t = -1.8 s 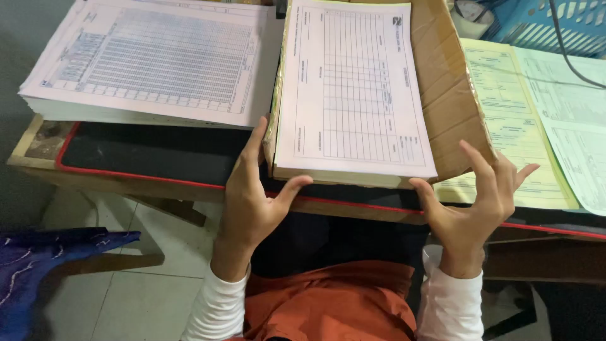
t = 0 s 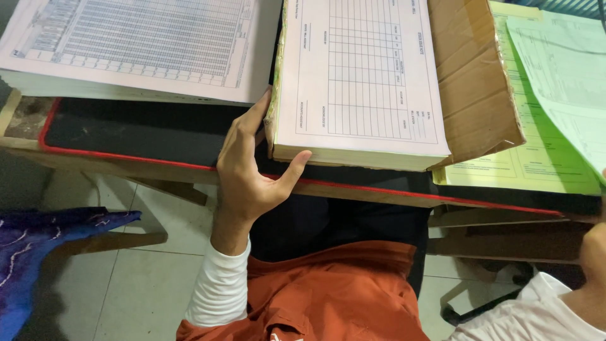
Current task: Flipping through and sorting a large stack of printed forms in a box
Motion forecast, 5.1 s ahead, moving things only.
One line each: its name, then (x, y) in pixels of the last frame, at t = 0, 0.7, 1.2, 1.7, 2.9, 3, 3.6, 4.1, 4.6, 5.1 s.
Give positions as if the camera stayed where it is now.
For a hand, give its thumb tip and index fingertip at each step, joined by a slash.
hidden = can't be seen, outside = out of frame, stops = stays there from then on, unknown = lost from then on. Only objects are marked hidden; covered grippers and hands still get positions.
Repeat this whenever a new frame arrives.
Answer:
green printed form: hidden hidden hidden (553, 137) (361, 69) (360, 57) (358, 41) stops
yellow four-panel form: (530, 142) (530, 142) (530, 142) (530, 142) (530, 142) (530, 142) (479, 166) (536, 81) (446, 88) (336, 80)
left hand: (308, 150)/(264, 103) (308, 150)/(264, 101) (307, 152)/(264, 101) (309, 151)/(268, 100) (323, 182)/(264, 100) (311, 163)/(264, 99) (301, 151)/(256, 97) (297, 157)/(256, 97) (304, 160)/(263, 102) (317, 183)/(261, 99)

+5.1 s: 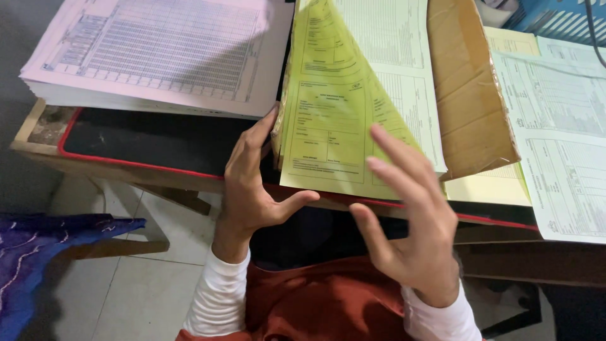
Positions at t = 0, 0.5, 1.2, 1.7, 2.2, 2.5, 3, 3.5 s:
yellow four-panel form: (341, 99) (376, 78) (366, 67) (362, 72) stops
pink form with dense grid: (166, 43) (166, 43) (166, 43) (166, 43) (167, 56) (168, 62) (207, 78) (426, 138)
left hand: (322, 196)/(272, 116) (311, 171)/(267, 126) (318, 160)/(307, 144) (306, 175)/(284, 139) (195, 117)/(222, 87) (213, 116)/(224, 111) (256, 146)/(263, 127) (370, 209)/(379, 206)
right hand: (355, 202)/(371, 158) (409, 154)/(441, 121) (419, 170)/(511, 136) (412, 168)/(489, 139) unknown

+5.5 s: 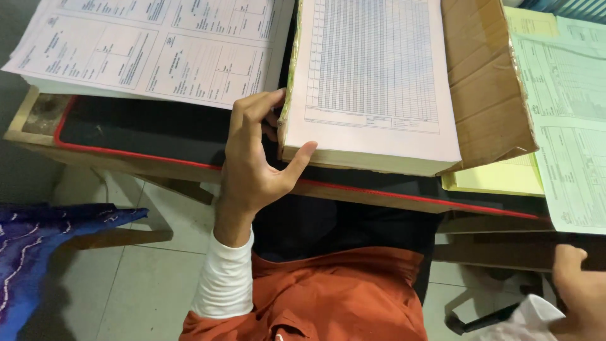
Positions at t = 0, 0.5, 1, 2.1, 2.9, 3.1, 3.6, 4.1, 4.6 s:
green printed form: (573, 123) (544, 107) (515, 90) (372, 53) (370, 50) (370, 50) (370, 50) (370, 50) hidden
yellow form with crest: (497, 177) (497, 177) (497, 177) (497, 177) (497, 177) (544, 110) (578, 112) (462, 75) (359, 79)
left hand: (314, 142)/(279, 94) (317, 143)/(279, 92) (320, 150)/(282, 96) (309, 146)/(281, 94) (309, 148)/(277, 96) (304, 152)/(271, 97) (304, 154)/(271, 96) (308, 156)/(275, 94) (320, 182)/(274, 94)

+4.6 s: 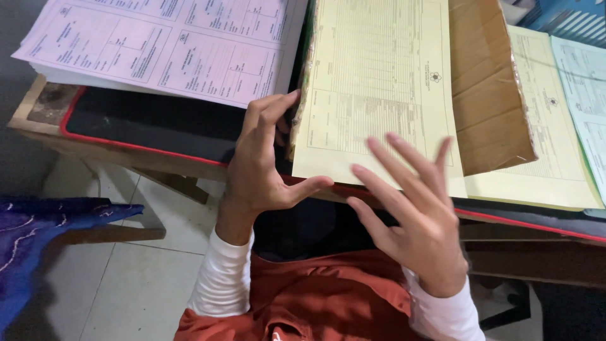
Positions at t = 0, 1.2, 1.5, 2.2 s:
pink four-panel form: (172, 27) (169, 31) (167, 40) (129, 34)
left hand: (335, 185)/(294, 97) (224, 93)/(239, 81) (227, 98)/(234, 92) (161, 80)/(171, 71)
right hand: (354, 193)/(361, 168) (445, 172)/(519, 139) (447, 173)/(520, 147) (451, 179)/(518, 143)

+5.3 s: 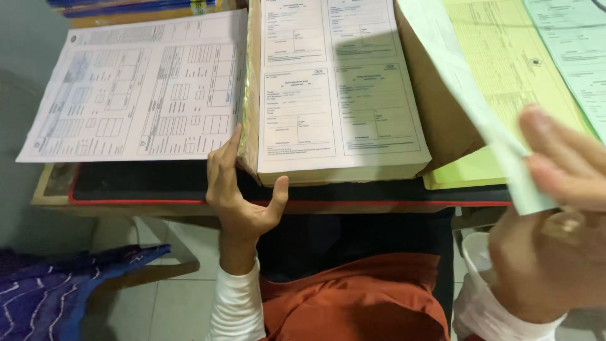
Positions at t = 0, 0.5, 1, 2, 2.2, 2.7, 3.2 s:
green printed form: (464, 85) (351, 109) (341, 93) (324, 65) (330, 65) stops
yellow form with crest: (507, 66) (507, 66) (507, 66) (507, 66) (515, 77) (554, 109) (447, 96)
left hand: (284, 175)/(238, 135) (252, 223)/(231, 139) (311, 225)/(240, 136) (296, 170)/(241, 137) (301, 185)/(240, 137) (298, 190)/(239, 137) (301, 192)/(239, 136)
right hand: (499, 169)/(508, 174) (319, 178)/(288, 173) (402, 203)/(445, 114) (410, 198)/(499, 109) (493, 199)/(512, 151) (584, 162)/(574, 164) (509, 182)/(476, 188)

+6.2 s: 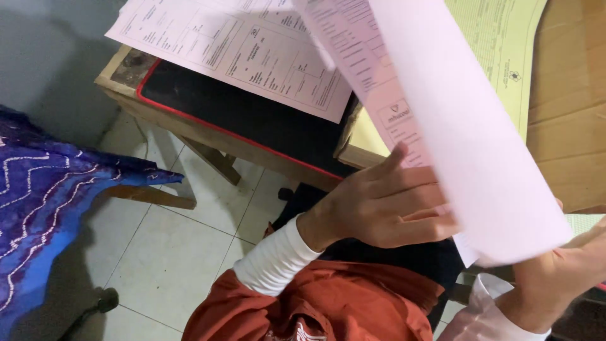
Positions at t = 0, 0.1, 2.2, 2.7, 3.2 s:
pink two-panel form: (445, 114) (467, 124) (472, 63) stops
left hand: (454, 217)/(461, 219) (453, 223)/(464, 226) (352, 151)/(330, 86) (388, 170)/(358, 81) (384, 149)/(363, 82)

